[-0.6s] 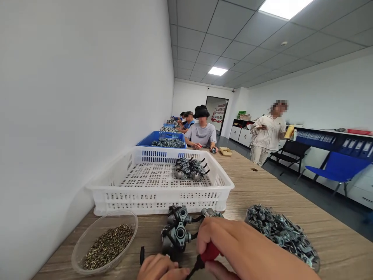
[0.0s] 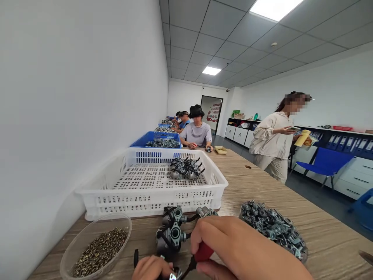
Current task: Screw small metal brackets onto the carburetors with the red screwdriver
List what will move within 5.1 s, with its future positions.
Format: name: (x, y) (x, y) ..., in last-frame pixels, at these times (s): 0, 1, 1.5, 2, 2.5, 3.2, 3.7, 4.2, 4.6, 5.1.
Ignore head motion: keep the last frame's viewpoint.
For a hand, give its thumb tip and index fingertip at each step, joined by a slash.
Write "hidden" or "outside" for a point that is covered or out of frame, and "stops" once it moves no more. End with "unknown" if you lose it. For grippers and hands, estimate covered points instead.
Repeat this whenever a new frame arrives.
red-handled screwdriver: (199, 256) (200, 250) (198, 248) (200, 244) (201, 249) (197, 246) (195, 249) (198, 256) (199, 252) (199, 247)
right hand: (204, 268)/(198, 258) (209, 267)/(194, 249) (203, 264)/(192, 242) (207, 251)/(192, 233) (206, 259)/(196, 248) (186, 253)/(195, 245) (192, 255)/(192, 255) (196, 262)/(192, 265) (205, 263)/(195, 253) (199, 260)/(193, 244)

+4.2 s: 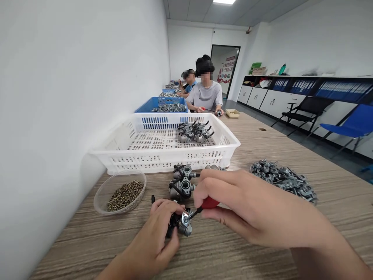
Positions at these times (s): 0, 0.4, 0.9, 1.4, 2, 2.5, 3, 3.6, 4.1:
red-handled screwdriver: (206, 205) (207, 201) (206, 197) (208, 198) (209, 203) (209, 198) (207, 194) (210, 192) (208, 195)
left hand: (173, 229)/(184, 212) (170, 231)/(184, 211) (170, 231)/(183, 211) (173, 230)/(184, 210) (176, 233)/(185, 212) (184, 228)/(187, 216) stops
right hand: (204, 209)/(199, 212) (213, 210)/(203, 202) (207, 208)/(200, 195) (213, 210)/(202, 196) (212, 206)/(205, 209) (195, 204)/(215, 198) (202, 197)/(214, 196) (200, 193)/(206, 186) (215, 199)/(211, 202)

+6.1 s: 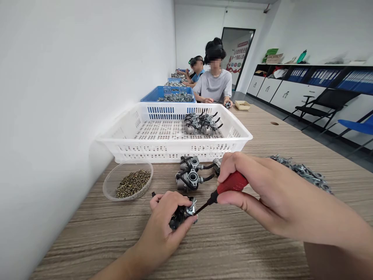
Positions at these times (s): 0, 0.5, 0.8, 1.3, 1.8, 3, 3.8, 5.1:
red-handled screwdriver: (225, 188) (225, 187) (225, 186) (225, 188) (222, 192) (242, 193) (222, 202) (212, 212)
metal carburetor with black hose: (182, 213) (182, 213) (182, 213) (182, 214) (183, 213) (189, 216) (194, 219) (192, 213)
left hand: (190, 215)/(191, 207) (190, 214)/(189, 205) (190, 214)/(188, 205) (190, 214)/(188, 205) (191, 224)/(189, 199) (190, 249)/(179, 205) (180, 205)/(170, 218) (177, 202)/(167, 220)
right hand: (216, 193)/(227, 188) (219, 197)/(230, 188) (218, 195)/(228, 187) (218, 199)/(225, 189) (216, 199)/(220, 196) (250, 204)/(245, 195) (226, 214)/(222, 209) (237, 208)/(220, 222)

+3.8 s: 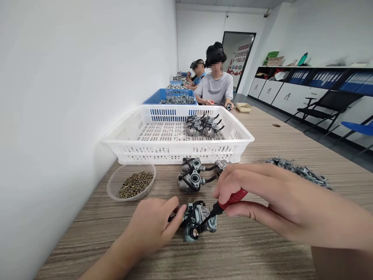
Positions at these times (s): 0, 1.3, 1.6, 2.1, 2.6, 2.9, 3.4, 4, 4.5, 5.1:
red-handled screwdriver: (225, 202) (215, 212) (217, 203) (223, 205) (224, 202) (221, 203) (220, 196) (210, 187) (207, 181) (202, 193)
left hand: (183, 206)/(172, 219) (180, 203)/(170, 221) (180, 202)/(169, 222) (179, 202)/(170, 221) (180, 203)/(170, 222) (180, 203)/(169, 222) (180, 203)/(170, 221) (180, 202)/(170, 222) (181, 203)/(169, 222) (197, 242)/(197, 207)
right hand: (229, 214)/(225, 209) (240, 208)/(223, 221) (241, 202)/(219, 209) (226, 209)/(220, 213) (228, 206)/(221, 207) (223, 205)/(214, 206) (221, 200)/(214, 200) (203, 193)/(204, 187) (200, 189)/(204, 178) (195, 201)/(198, 190)

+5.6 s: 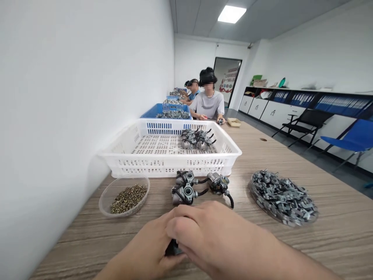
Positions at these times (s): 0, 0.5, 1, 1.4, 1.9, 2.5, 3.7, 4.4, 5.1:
red-handled screwdriver: (192, 213) (191, 223) (209, 274) outside outside outside outside outside outside
metal carburetor with black hose: (174, 247) (181, 232) (186, 238) (190, 232) (195, 243) (191, 260) (178, 250) stops
left hand: (189, 254)/(198, 224) (190, 248)/(197, 223) (194, 257)/(196, 236) (184, 247)/(197, 225) (187, 255)/(191, 232) (182, 250)/(189, 234) (188, 230)/(183, 224) (179, 209)/(178, 201) (183, 214)/(183, 207)
right hand: (183, 244)/(178, 239) (188, 236)/(184, 223) outside/(202, 279) outside outside outside outside outside outside

